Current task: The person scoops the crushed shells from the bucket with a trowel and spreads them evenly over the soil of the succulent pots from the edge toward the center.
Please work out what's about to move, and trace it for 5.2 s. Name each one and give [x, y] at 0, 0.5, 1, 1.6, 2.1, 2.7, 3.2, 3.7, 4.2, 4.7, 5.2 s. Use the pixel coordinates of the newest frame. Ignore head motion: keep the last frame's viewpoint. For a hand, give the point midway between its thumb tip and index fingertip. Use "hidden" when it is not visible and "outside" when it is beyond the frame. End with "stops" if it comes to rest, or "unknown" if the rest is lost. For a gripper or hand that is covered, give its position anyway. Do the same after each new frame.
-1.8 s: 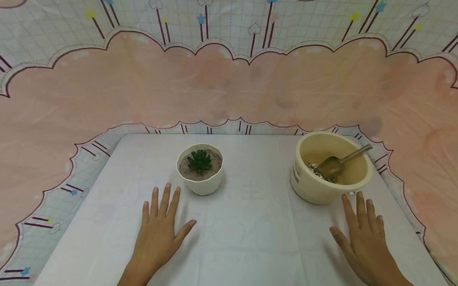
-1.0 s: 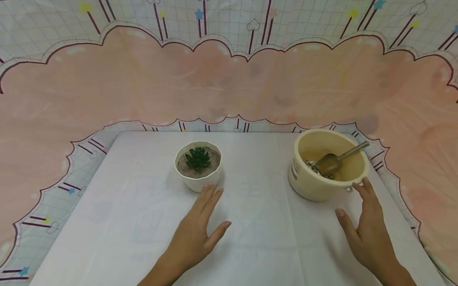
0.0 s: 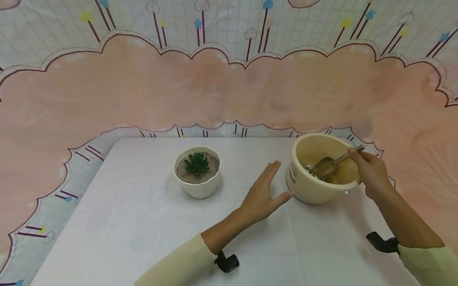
metal trowel: [333, 164] [334, 164] [326, 166] [324, 164] [337, 153] [329, 160] [324, 157] [319, 157] [315, 158] [313, 160] [315, 167]
left hand: [282, 177] [301, 161] stops
right hand: [349, 151] [344, 146] [325, 156] [321, 157] [338, 146] [327, 153] [326, 148] [319, 147] [314, 148] [311, 152] [312, 158]

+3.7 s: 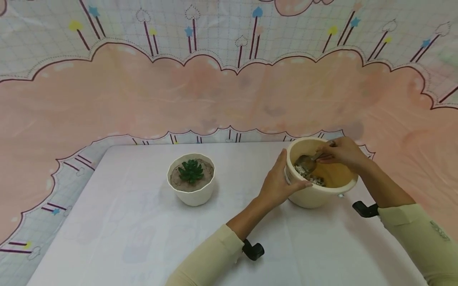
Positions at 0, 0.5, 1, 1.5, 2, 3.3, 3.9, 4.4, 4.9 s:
metal trowel: [313, 160] [308, 161] [306, 163] [308, 170] [310, 171] [316, 162] [318, 159] [323, 153] [331, 149]
right hand: [312, 150] [307, 151] [304, 155] [306, 161] [308, 161] [323, 151] [328, 148] [338, 146] [348, 146]

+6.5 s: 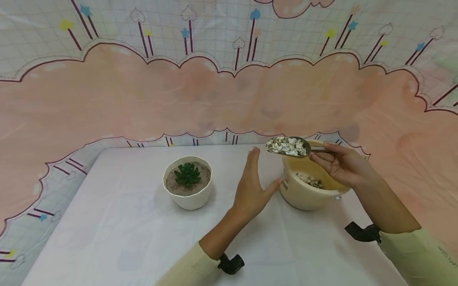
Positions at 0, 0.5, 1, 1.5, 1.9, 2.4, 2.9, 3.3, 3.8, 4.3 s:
metal trowel: [301, 148] [267, 153] [240, 158] [229, 167] [230, 166] [231, 165] [230, 164] [228, 162] stops
left hand: [265, 162] [222, 164] [188, 178] [175, 185] unknown
right hand: [318, 145] [284, 147] [257, 150] [245, 160] [247, 159] [248, 156] [246, 154] [244, 151] stops

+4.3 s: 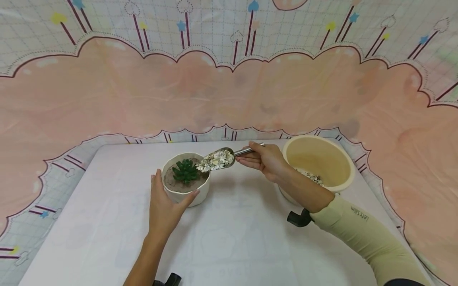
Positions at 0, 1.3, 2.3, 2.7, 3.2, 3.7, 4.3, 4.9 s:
left hand: [173, 180] [175, 177] [180, 172] stops
right hand: [241, 146] [241, 143] [242, 140] [243, 139] [244, 138] stops

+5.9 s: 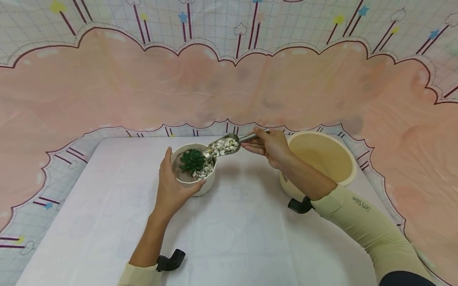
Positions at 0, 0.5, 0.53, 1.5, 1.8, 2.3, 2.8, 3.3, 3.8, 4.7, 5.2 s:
metal trowel: [232, 143] [233, 145] [233, 145] [234, 145] [234, 145] [234, 144] [234, 144] [234, 145] [234, 145] [237, 146] [240, 151]

